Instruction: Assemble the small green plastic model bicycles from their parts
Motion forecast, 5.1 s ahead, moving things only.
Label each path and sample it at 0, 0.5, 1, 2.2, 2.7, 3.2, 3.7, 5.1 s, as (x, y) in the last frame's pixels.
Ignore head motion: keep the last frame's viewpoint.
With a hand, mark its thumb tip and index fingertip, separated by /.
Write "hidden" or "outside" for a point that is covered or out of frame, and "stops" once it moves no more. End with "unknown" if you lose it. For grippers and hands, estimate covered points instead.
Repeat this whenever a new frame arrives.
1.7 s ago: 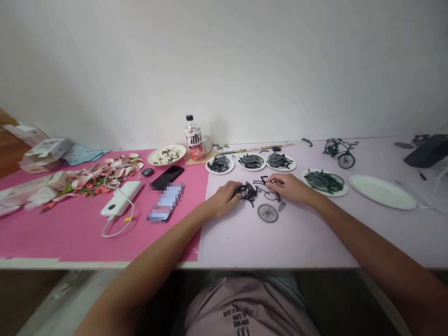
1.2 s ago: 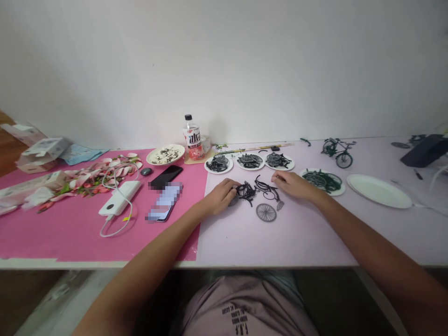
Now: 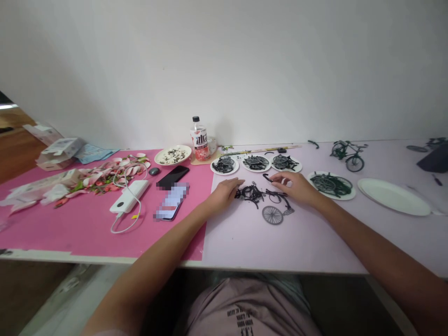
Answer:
grey spoked model wheel: (272, 216) (272, 216) (272, 216) (270, 201) hidden hidden hidden (274, 201)
right hand: (272, 183)/(269, 181) (268, 202)/(265, 191) (270, 191)/(269, 190) (270, 192)/(269, 188) (260, 200)/(254, 195) (261, 199)/(256, 198) (257, 201)/(254, 203) (263, 195)/(261, 197)

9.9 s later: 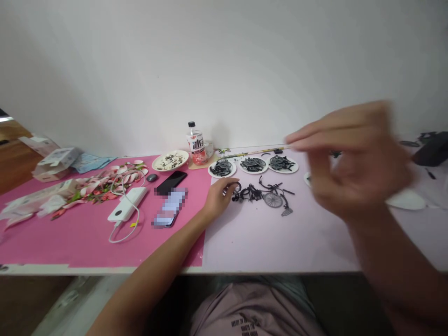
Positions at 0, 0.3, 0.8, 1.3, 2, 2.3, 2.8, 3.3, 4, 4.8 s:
left hand: (235, 185)/(237, 182) (236, 185)/(237, 181) (238, 182)/(234, 178) (240, 184)/(236, 182) (237, 183)/(236, 178) (236, 184)/(236, 178) (235, 184)/(236, 179) (240, 184)/(236, 179) (244, 186)/(243, 184) (245, 187)/(245, 187)
right hand: (287, 156)/(280, 145) (247, 184)/(242, 176) (236, 202)/(235, 178) (238, 202)/(235, 181) (246, 194)/(238, 176) (246, 194)/(238, 177) (243, 196)/(238, 178) (242, 195)/(240, 177) (247, 184)/(244, 183) (248, 184)/(248, 185)

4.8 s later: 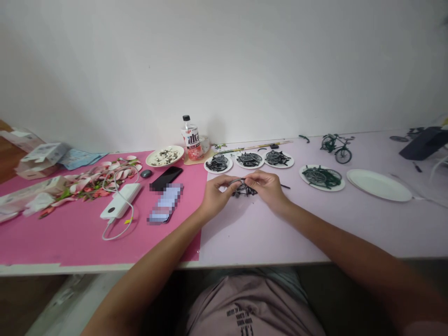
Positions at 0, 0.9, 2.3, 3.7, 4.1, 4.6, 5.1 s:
left hand: (242, 182)/(241, 182) (238, 180)/(238, 180) (240, 183)/(234, 172) (237, 179)/(231, 179) (238, 181)/(237, 180) stops

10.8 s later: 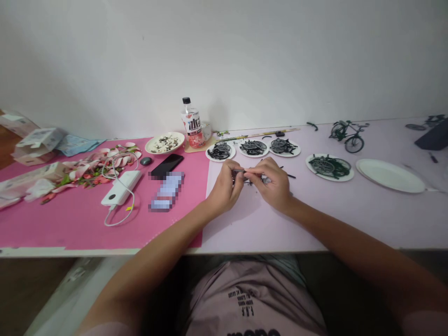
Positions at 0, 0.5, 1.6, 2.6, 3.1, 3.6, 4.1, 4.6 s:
spoked model wheel with black tyre: (237, 173) (236, 173) (228, 165) (232, 165) (231, 166) (233, 167) stops
curved black model mudguard: hidden hidden hidden hidden (246, 171) (251, 165) (239, 165) (240, 163)
left hand: (243, 175)/(242, 173) (240, 172)/(236, 167) (238, 169)/(228, 157) (241, 167)/(234, 159) (242, 169)/(230, 160) (244, 171)/(232, 163) (236, 166)/(231, 161) (239, 168)/(234, 161)
right hand: (246, 175)/(244, 175) (246, 175)/(244, 173) (250, 168)/(243, 168) (245, 179)/(243, 182) (247, 169)/(245, 171) (249, 165)/(246, 166) (244, 171)/(244, 169) (244, 171)/(246, 170)

